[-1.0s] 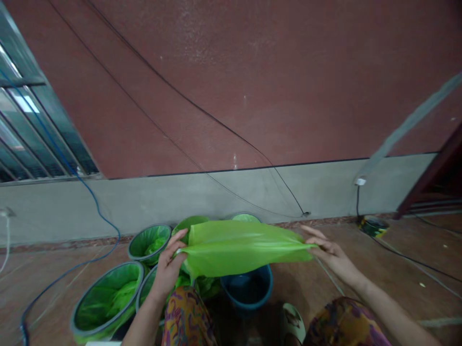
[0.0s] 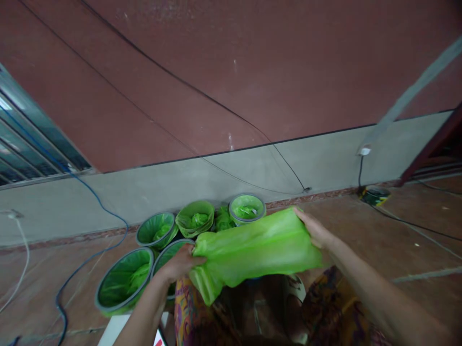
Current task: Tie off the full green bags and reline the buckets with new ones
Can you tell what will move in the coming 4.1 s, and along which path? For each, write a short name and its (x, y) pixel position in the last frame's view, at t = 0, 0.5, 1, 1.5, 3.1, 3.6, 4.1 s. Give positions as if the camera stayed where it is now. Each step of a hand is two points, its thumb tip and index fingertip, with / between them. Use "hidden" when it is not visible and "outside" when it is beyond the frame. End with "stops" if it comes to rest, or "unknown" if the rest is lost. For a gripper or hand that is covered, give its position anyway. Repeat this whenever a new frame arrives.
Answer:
green plastic bag: (253, 250) (238, 244) (244, 252) (252, 256) (251, 259) (253, 259) (254, 261)
left hand: (209, 262)/(210, 258) (198, 243)/(201, 242) (242, 247)/(239, 244) (248, 258)/(249, 256) (251, 270)/(243, 254) (234, 263)/(233, 252) (229, 260)/(225, 250)
right hand: (289, 215)/(279, 219) (276, 244)/(273, 246) (258, 249)/(255, 248) (262, 253)/(258, 253) (260, 253)/(259, 259) (269, 255)/(266, 257) (274, 243)/(269, 238)

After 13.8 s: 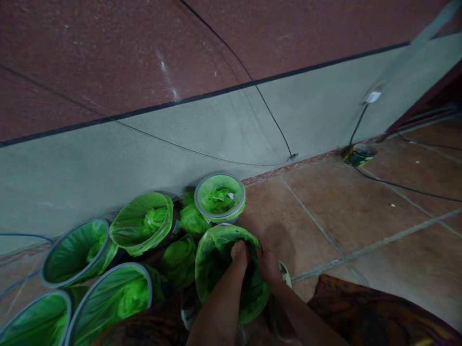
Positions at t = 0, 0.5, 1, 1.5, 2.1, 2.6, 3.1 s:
green plastic bag: (228, 271) (235, 276) (237, 278) (236, 277) (238, 280) (235, 282) (232, 281)
blue plastic bucket: (230, 274) (235, 278) (237, 280) (236, 279) (238, 283) (235, 284) (232, 283)
left hand: (246, 250)/(247, 250) (226, 247)/(228, 245) (206, 250)/(206, 248) (198, 256)/(189, 251) (201, 261)/(202, 260) (205, 272)/(193, 260) (198, 279)/(187, 269)
right hand: (259, 249)/(256, 242) (252, 233)/(247, 229) (230, 235)/(226, 232) (229, 235)/(226, 226) (212, 241)/(209, 240) (225, 238)/(220, 231) (216, 262)/(209, 253)

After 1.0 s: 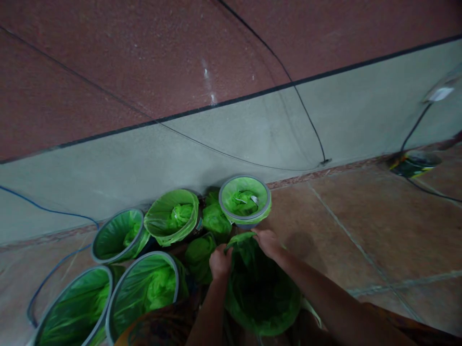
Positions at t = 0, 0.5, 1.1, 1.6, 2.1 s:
left hand: (230, 249)/(229, 248) (222, 254)/(213, 248) (224, 259)/(225, 259) (228, 271)/(216, 257) (222, 277)/(211, 265)
right hand: (255, 238)/(250, 235) (254, 237)/(250, 228) (236, 241)/(233, 240) (249, 240)/(244, 232) (239, 263)/(232, 253)

